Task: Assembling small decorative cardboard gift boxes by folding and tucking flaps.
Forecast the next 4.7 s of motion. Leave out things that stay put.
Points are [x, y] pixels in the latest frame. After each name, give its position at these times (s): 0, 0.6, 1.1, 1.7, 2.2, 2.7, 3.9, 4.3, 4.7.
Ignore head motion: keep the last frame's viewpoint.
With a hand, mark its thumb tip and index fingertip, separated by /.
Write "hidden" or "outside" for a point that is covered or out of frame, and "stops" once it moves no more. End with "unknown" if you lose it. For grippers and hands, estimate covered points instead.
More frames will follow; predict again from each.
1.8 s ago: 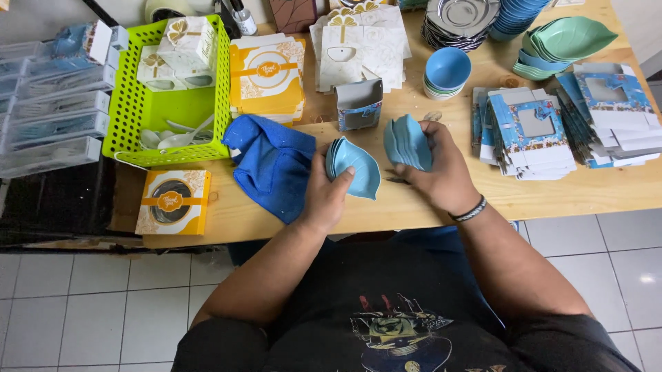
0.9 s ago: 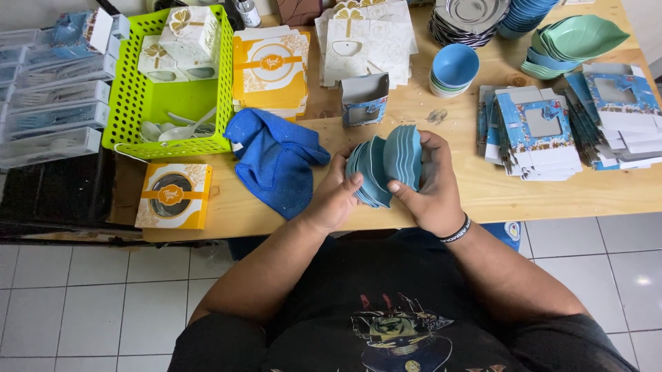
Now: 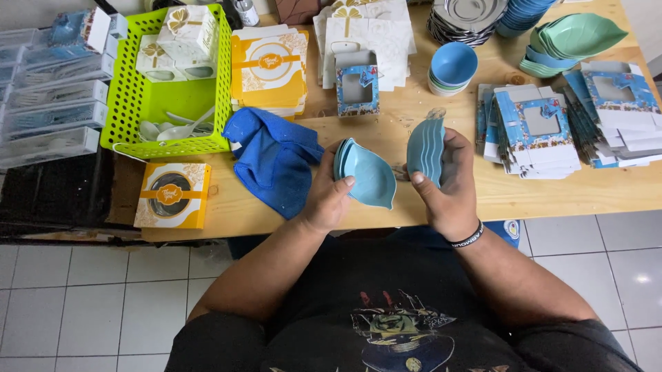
stack of blue leaf-shaped dishes: [426, 153] [417, 159] [416, 150] [414, 144] [414, 144] [414, 144] [414, 144] [415, 145] [427, 154]
left hand: [351, 179]/[346, 142] [352, 183]/[347, 142] [356, 188]/[346, 145] [363, 190]/[351, 146] [362, 188]/[350, 148] [358, 181]/[349, 150] [358, 176]/[344, 147] stops
right hand: [413, 175]/[441, 136] [402, 181]/[426, 137] [395, 171]/[423, 119] [386, 194]/[396, 175] [380, 190]/[395, 191] [447, 145]/[452, 150] [419, 145]/[435, 124] [402, 170]/[420, 128] [408, 174]/[441, 135]

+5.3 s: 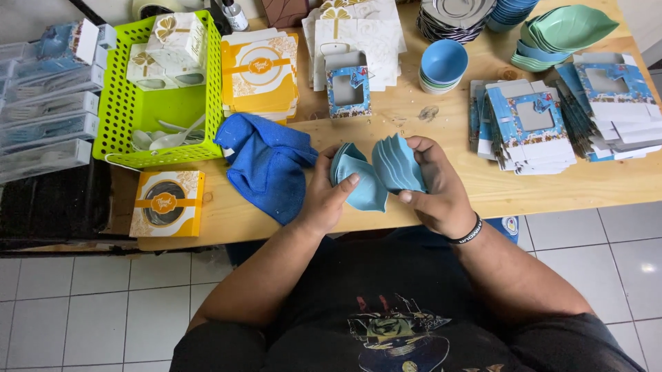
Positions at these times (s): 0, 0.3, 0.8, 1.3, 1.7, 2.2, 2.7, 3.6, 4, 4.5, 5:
stack of blue leaf-shaped dishes: [398, 164] [405, 178] [419, 189] [426, 191] [398, 174] [368, 192] [367, 190] [398, 170] stops
stack of blue leaf-shaped dishes: [358, 178] [359, 180] [359, 179] [359, 179] [353, 176] [349, 173] [349, 173] [367, 176] [372, 179] [370, 178] [364, 178]
left hand: [356, 175]/[343, 147] [356, 175]/[344, 147] [358, 175]/[345, 148] [358, 174]/[346, 147] [346, 169]/[343, 144] [355, 190]/[352, 150] [350, 188]/[348, 147] [377, 210]/[356, 153] [384, 210]/[361, 156] [383, 206]/[359, 154] [375, 208]/[353, 154]
right hand: [395, 196]/[407, 143] [402, 217]/[418, 148] [428, 235]/[420, 156] [440, 237]/[420, 160] [376, 196]/[406, 150] [367, 221]/[382, 162] [373, 221]/[377, 169] [377, 204]/[386, 156] [378, 207]/[393, 152] [379, 206]/[392, 163] [385, 201]/[393, 167]

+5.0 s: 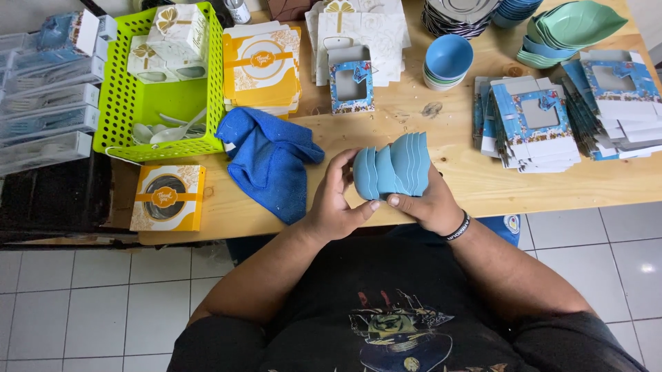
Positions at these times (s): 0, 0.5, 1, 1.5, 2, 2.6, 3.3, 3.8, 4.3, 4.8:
stack of blue leaf-shaped dishes: [405, 164] [414, 157] [429, 134] [432, 134] [451, 130] [438, 146] [399, 162] [516, 22] [494, 38] [484, 46]
left hand: [377, 205]/[356, 150] [367, 200]/[356, 147] [349, 202]/[359, 142] [344, 203]/[362, 144] [344, 201]/[360, 143] [354, 188]/[359, 142] [382, 219]/[370, 145] [374, 190]/[377, 161] [376, 191]/[383, 172] [377, 192]/[383, 171]
right hand: [387, 198]/[396, 163] [391, 181]/[402, 152] [406, 158]/[446, 109] [407, 155]/[450, 107] [422, 150]/[474, 100] [420, 175]/[438, 141] [379, 193]/[410, 129] [486, 46]/outside [473, 71]/[521, 11] [502, 74]/[484, 24]

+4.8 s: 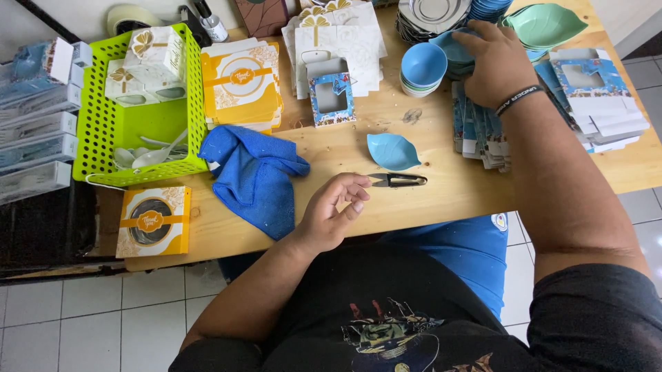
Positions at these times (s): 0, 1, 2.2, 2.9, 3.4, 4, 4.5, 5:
blue leaf-shaped dish: [393, 152] [393, 152] [327, 93] [310, 91] [300, 97] [322, 90] [322, 69] [316, 68]
blue cardboard gift box with window: [331, 93] [331, 93] [331, 93] [340, 90] [345, 97] [339, 79] stops
black thread snips: [398, 180] [406, 199] [354, 71] [357, 54] [379, 56] [351, 44] [353, 26] outside
left hand: [362, 203]/[366, 182] [378, 174]/[373, 147] [330, 106]/[333, 86] [315, 107]/[310, 90] [297, 111]/[303, 94] [331, 126]/[330, 94] [313, 116]/[344, 91] [306, 109]/[341, 97]
right hand: [476, 77]/[454, 31] [396, 196]/[391, 183] [351, 127]/[365, 119] [352, 112]/[359, 87] [380, 105]/[375, 79] [347, 120]/[347, 113] [350, 122]/[356, 111] [373, 99]/[346, 88]

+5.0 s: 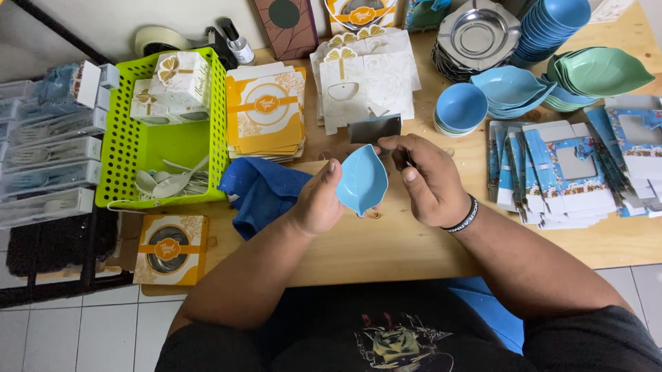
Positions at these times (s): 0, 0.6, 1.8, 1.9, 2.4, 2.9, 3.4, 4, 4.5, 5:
black thread snips: [407, 161] [406, 161] [406, 160] [406, 160] [400, 178] [398, 179] [399, 176] [403, 170] [401, 177] [400, 179]
left hand: [336, 160]/[375, 147] [341, 167]/[380, 156] [352, 194]/[361, 146] [362, 202]/[360, 147] [387, 204]/[364, 148] [388, 198]/[360, 145] [386, 193]/[361, 147] [391, 199]/[371, 155] [387, 195]/[364, 151] [385, 193]/[370, 151]
right hand: [411, 164]/[381, 142] [402, 164]/[384, 135] [402, 164]/[385, 141] [402, 164]/[384, 141] [385, 186]/[380, 165] [381, 181]/[378, 164] [382, 177]/[380, 161] [388, 170]/[384, 154] [382, 180]/[384, 163] [384, 182]/[380, 166]

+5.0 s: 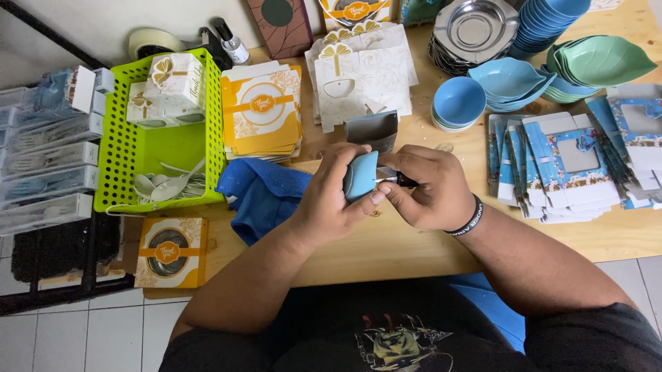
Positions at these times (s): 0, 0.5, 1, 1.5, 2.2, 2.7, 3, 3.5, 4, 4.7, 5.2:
blue leaf-shaped dish: [361, 176] [361, 174] [362, 176] [357, 172] [359, 174] [361, 174] [372, 183] [362, 176] stops
left hand: [382, 192]/[366, 149] [379, 188]/[366, 149] [381, 190]/[370, 153] [382, 190]/[359, 146] [381, 191]/[361, 148] [383, 192]/[365, 149] [391, 202]/[376, 158] [383, 194]/[364, 151] [383, 193]/[365, 151] [381, 194]/[368, 154] [382, 194]/[370, 157]
right hand: [380, 180]/[376, 164] [381, 178]/[379, 161] [381, 178]/[381, 162] [378, 176]/[376, 162] [380, 178]/[380, 162] [380, 176]/[380, 161] [388, 164]/[384, 150] [381, 180]/[379, 161] [382, 178]/[380, 162] [383, 178]/[381, 166] [386, 173]/[383, 163]

